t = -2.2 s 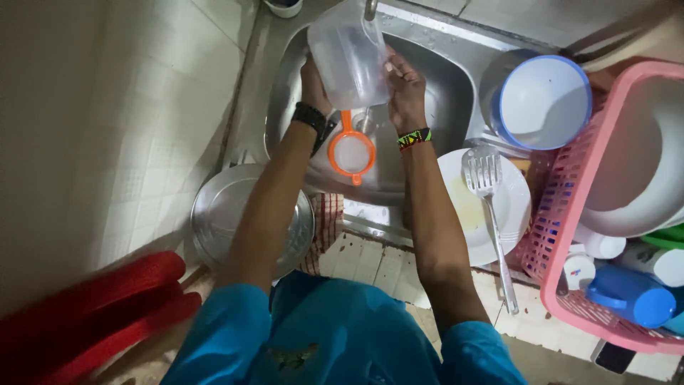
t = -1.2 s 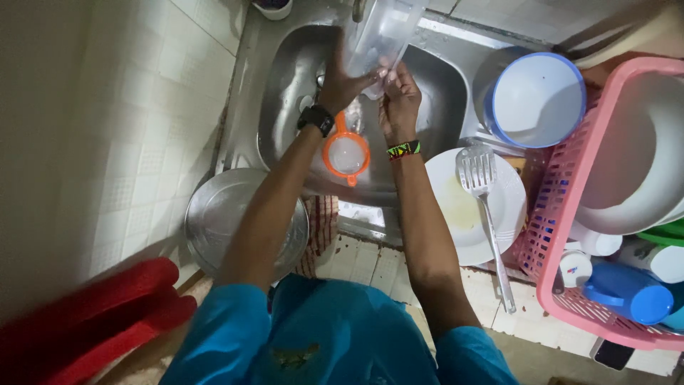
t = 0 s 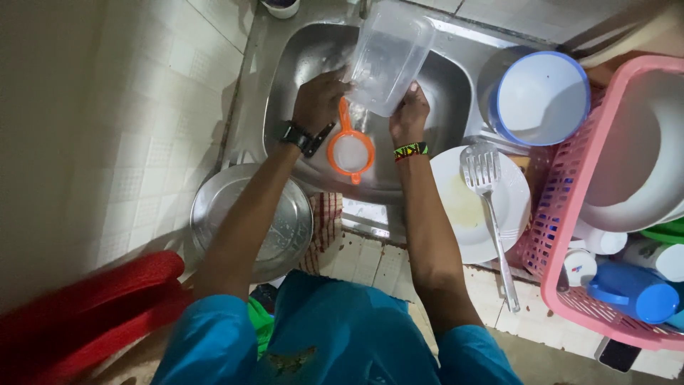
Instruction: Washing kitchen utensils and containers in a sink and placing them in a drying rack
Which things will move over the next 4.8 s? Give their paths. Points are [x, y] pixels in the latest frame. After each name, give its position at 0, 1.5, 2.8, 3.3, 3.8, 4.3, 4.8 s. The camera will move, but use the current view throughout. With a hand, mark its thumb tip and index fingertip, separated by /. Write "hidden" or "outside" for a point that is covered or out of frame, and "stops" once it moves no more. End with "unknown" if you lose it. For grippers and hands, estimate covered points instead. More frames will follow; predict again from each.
clear plastic jug: [389, 59] [367, 48] [510, 69] [531, 82] stops
orange plastic strainer: [349, 150] [349, 150] [349, 150] [349, 150] [349, 150] [343, 135] [357, 103]
left hand: [345, 89]/[350, 87] [365, 99]/[378, 88] [368, 141]/[371, 114] [429, 225]/[428, 194] [384, 226]/[381, 203] [352, 131]/[342, 126] [357, 106]/[351, 77]
right hand: [415, 80]/[400, 81] [398, 74]/[382, 67] [504, 128]/[508, 118] [536, 122]/[532, 117] [457, 217]/[466, 198] [450, 257]/[450, 244] [454, 256]/[452, 247]

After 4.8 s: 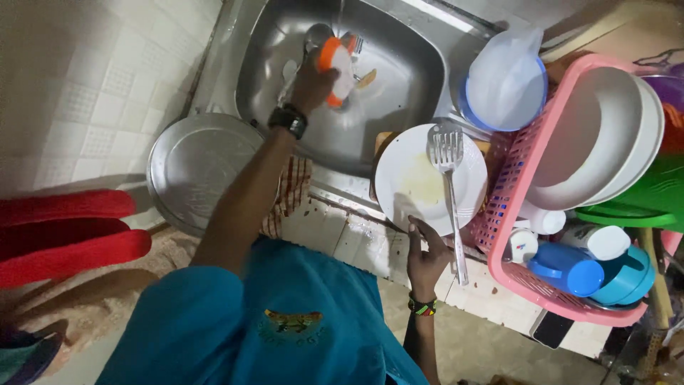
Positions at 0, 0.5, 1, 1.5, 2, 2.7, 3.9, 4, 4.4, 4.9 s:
orange plastic strainer: [336, 70] [365, 20] [366, 15] [326, 6] [309, 17] outside outside outside outside outside
left hand: [335, 74]/[332, 46] [346, 44]/[349, 18] outside outside/[308, 5] [299, 44]/[292, 40] outside outside outside outside outside
right hand: [413, 226]/[412, 219] [389, 214]/[386, 206] [375, 142]/[380, 140] [348, 26]/[357, 11] outside/[337, 10] outside [356, 0]/outside outside outside outside

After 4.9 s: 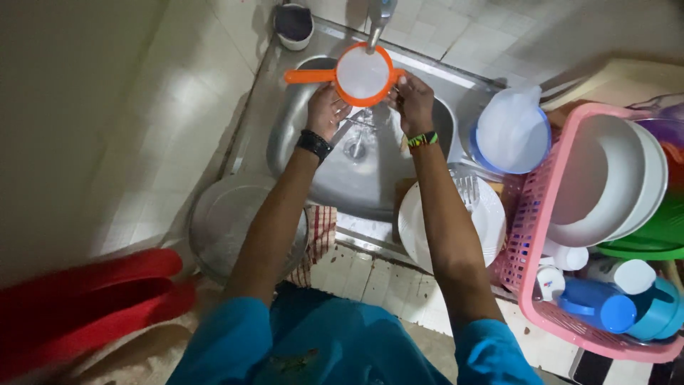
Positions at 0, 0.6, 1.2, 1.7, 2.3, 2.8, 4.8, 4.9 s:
orange plastic strainer: [358, 74] [401, 116] [395, 135] [382, 118] [355, 86] [354, 79] [389, 165] [423, 162]
left hand: [334, 81]/[337, 79] [389, 79]/[385, 86] [378, 48]/[390, 54] [384, 90]/[377, 63] [340, 96]/[332, 61] [352, 91]/[329, 66] [382, 161]/[369, 138] [379, 165]/[369, 152]
right hand: [397, 73]/[390, 71] [414, 158]/[417, 151] [408, 186]/[404, 167] [397, 166]/[386, 151] [382, 108]/[381, 107] [382, 93]/[392, 89] [412, 215]/[414, 204] [436, 224]/[442, 210]

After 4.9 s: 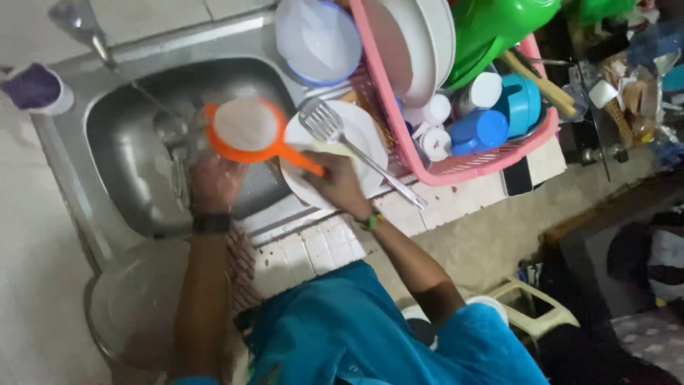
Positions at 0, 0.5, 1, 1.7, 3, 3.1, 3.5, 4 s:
orange plastic strainer: [251, 132] [504, 54] [470, 72] [397, 67] [371, 61] stops
metal serving spoon: [173, 137] [173, 137] [173, 137] [173, 137] [178, 129] [181, 125] [178, 113] [158, 125]
left hand: [233, 158]/[215, 153] [223, 177]/[204, 158] [231, 173]/[230, 160] [247, 168]/[243, 157] [183, 126]/[157, 122] [184, 124]/[178, 118] [168, 102]/[148, 82] [159, 100]/[160, 96]
right hand: [305, 175]/[302, 159] [522, 129]/[539, 118] [556, 99]/[640, 89] [424, 124]/[433, 128] [344, 164]/[340, 155] [326, 166]/[324, 159] [261, 143]/[259, 135] [217, 146]/[204, 147]

